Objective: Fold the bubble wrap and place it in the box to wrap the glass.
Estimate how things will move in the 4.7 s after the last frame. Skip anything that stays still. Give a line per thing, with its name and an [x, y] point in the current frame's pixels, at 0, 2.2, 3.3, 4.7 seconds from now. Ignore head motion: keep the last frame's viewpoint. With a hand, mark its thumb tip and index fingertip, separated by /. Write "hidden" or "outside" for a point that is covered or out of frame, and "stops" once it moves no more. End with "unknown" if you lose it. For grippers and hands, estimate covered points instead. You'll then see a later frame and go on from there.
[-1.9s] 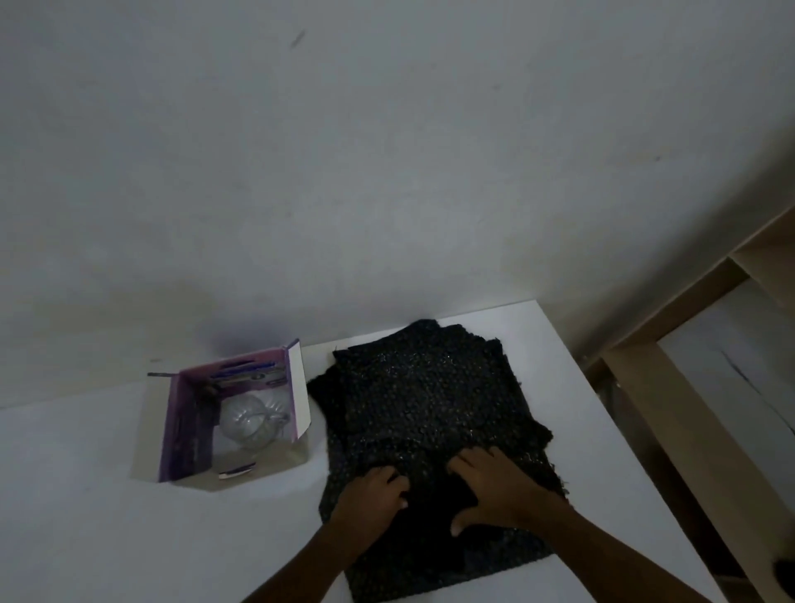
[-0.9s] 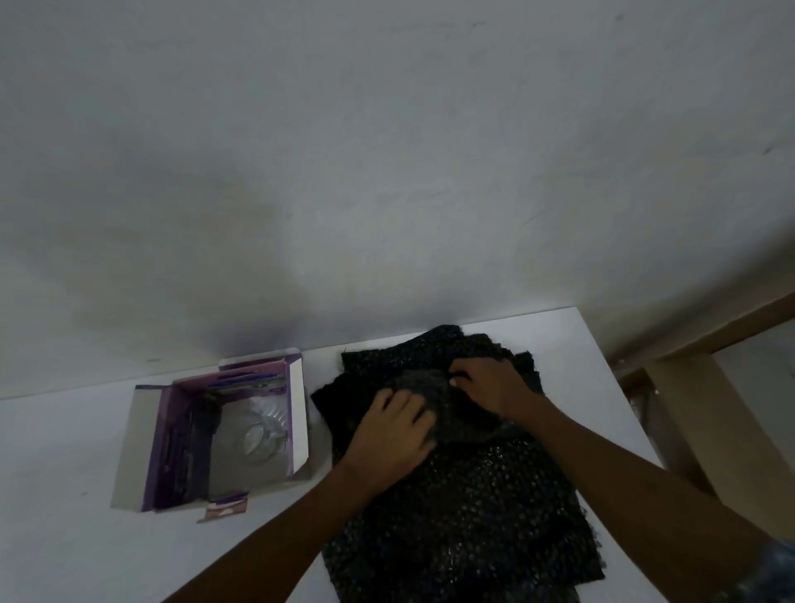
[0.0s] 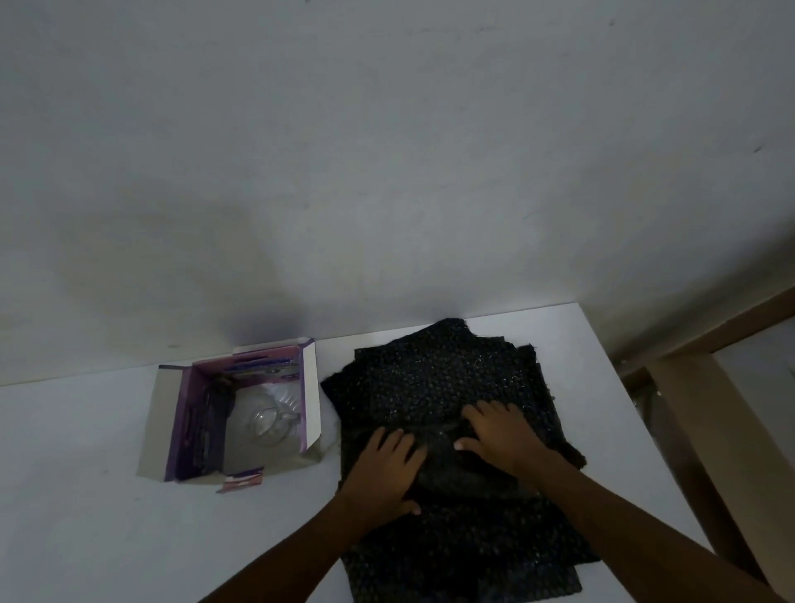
black bubble wrap sheet: [441, 458] [224, 461] [217, 459] [217, 459]
black bubble wrap sheet: [453, 522] [453, 522] [454, 480] [438, 429]
left hand: [418, 514]/[415, 464] [210, 458]/[206, 442] [412, 459]/[406, 471] [413, 454]/[420, 431]
right hand: [452, 441]/[464, 416] [260, 430]/[276, 438] [489, 490]/[493, 485] [446, 449]/[455, 388]

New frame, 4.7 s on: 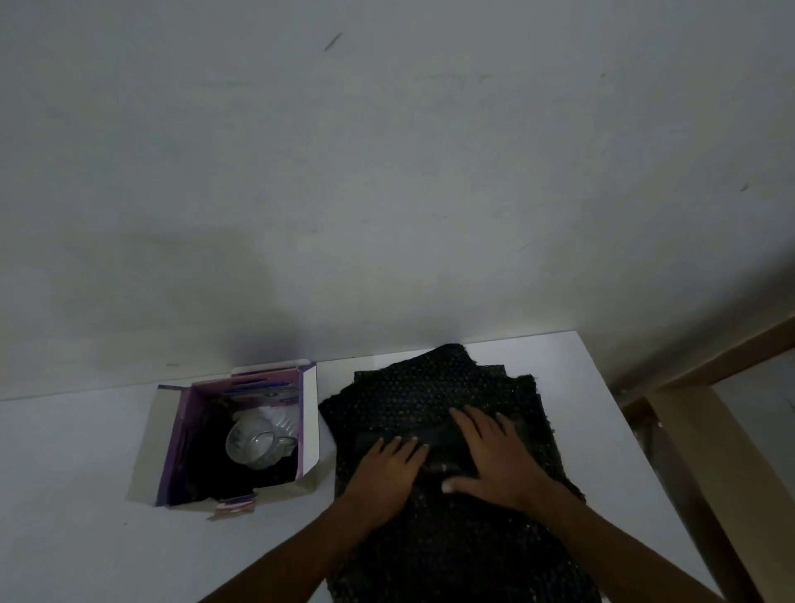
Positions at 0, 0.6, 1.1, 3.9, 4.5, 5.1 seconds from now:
black bubble wrap sheet: [437, 454] [301, 335] [251, 378] [284, 420] [269, 411] [269, 411]
black bubble wrap sheet: [429, 398] [429, 398] [429, 398] [429, 398] [451, 493] [445, 490]
left hand: [411, 480]/[418, 456] [230, 361]/[247, 342] [193, 452]/[197, 433] [248, 407]/[250, 402] [432, 587]/[442, 549] [417, 568]/[414, 552]
right hand: [444, 476]/[454, 413] [358, 362]/[345, 334] [278, 422]/[282, 408] [293, 409]/[283, 414] [509, 574]/[507, 554] [507, 583]/[506, 572]

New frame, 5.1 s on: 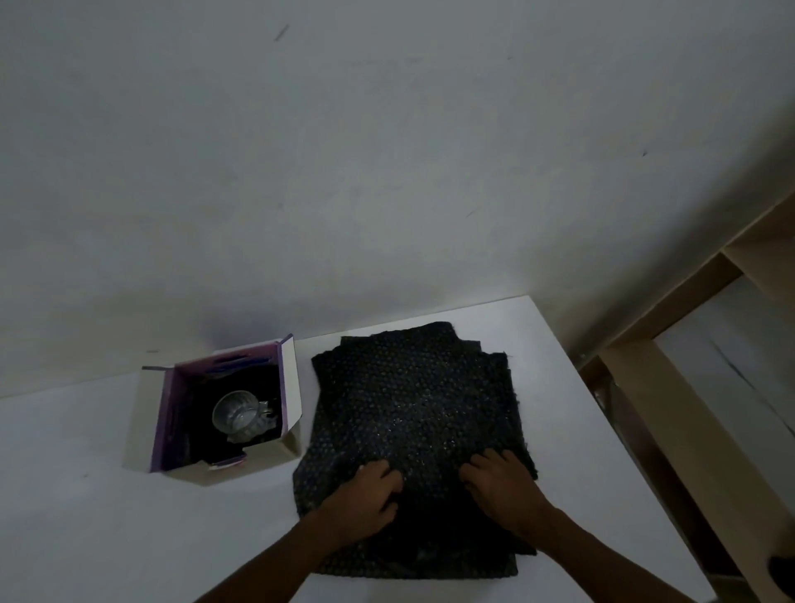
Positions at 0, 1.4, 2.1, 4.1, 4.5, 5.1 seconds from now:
black bubble wrap sheet: [420, 441] [413, 429] [406, 347] [226, 382] [227, 381] [233, 391]
left hand: [396, 502]/[393, 491] [374, 436]/[380, 416] [354, 363]/[373, 335] [178, 451]/[187, 434] [194, 443]/[189, 429] [251, 439]/[268, 426]
right hand: [476, 506]/[474, 496] [435, 432]/[451, 430] [449, 365]/[439, 342] [261, 412]/[276, 398] [261, 402]/[249, 363] [287, 389]/[279, 358]

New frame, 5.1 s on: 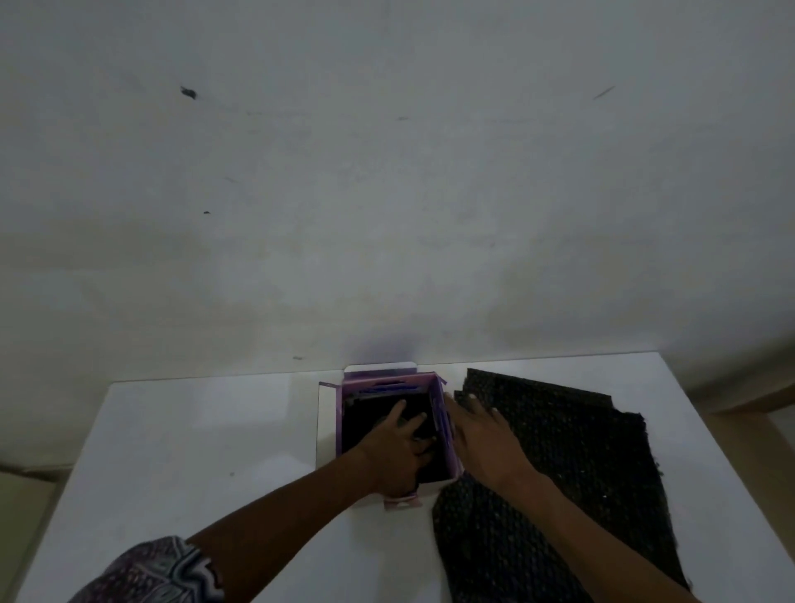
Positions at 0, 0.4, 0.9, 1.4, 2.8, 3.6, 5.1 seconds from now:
black bubble wrap sheet: [565, 491] [565, 491] [565, 491] [565, 491] [571, 523] [587, 465] [602, 409]
left hand: [411, 471]/[418, 457] [422, 463]/[426, 449] [375, 416]/[373, 421] [377, 416]/[379, 420] [522, 595]/[534, 551] [572, 501]/[583, 485] [561, 407]/[568, 390]
right hand: [455, 426]/[443, 392] [454, 432]/[444, 391] [452, 435]/[447, 393] [380, 428]/[378, 417] outside/[581, 583] [613, 446]/[604, 438] [635, 431]/[636, 408]

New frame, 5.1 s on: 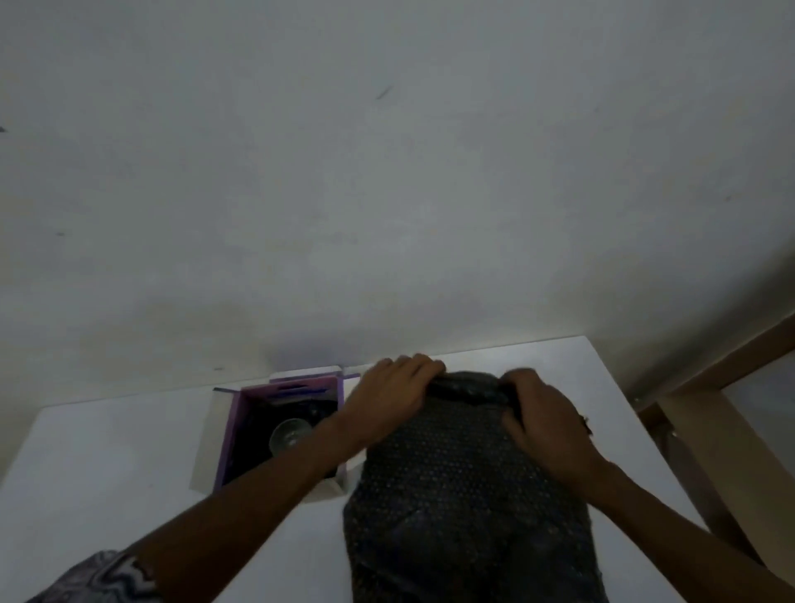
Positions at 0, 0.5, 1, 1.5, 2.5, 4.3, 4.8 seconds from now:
black bubble wrap sheet: [472, 389] [295, 394] [300, 406] [302, 405] [306, 416] [309, 415] [294, 412]
black bubble wrap sheet: [466, 504] [466, 504] [466, 504] [466, 504] [466, 504] [466, 504] [466, 539]
left hand: [428, 390]/[439, 373] [242, 434]/[253, 423] [274, 435]/[275, 426] [244, 480]/[246, 455] [324, 428]/[334, 430] [263, 436]/[267, 420] outside/[419, 535]
right hand: [505, 408]/[505, 386] [341, 446]/[336, 421] [311, 430]/[318, 432] [342, 467]/[336, 447] [324, 412]/[323, 435] [365, 435]/[366, 414] outside/[479, 577]

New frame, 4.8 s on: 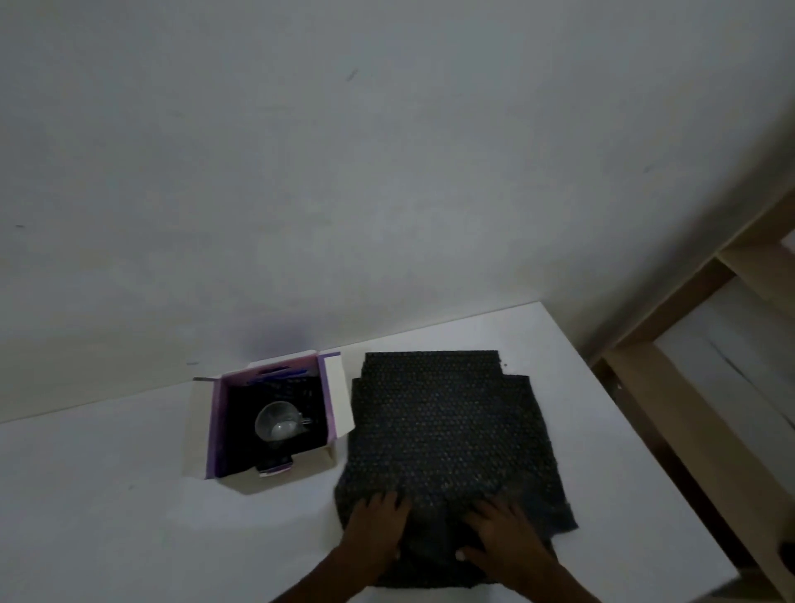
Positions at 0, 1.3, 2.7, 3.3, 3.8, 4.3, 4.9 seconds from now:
black bubble wrap sheet: [447, 479] [454, 420] [455, 350] [269, 407] [282, 401] [280, 399] [282, 405]
left hand: [397, 551]/[404, 490] [430, 461]/[431, 443] [410, 365]/[422, 342] [258, 461]/[260, 435] [281, 437]/[283, 407] [268, 434]/[277, 415] [283, 432]/[281, 417]
right hand: [454, 560]/[461, 517] [478, 374]/[475, 359] [499, 360]/[497, 353] [298, 422]/[286, 410] [307, 429]/[298, 414] [292, 412]/[285, 404] [313, 431]/[319, 410]

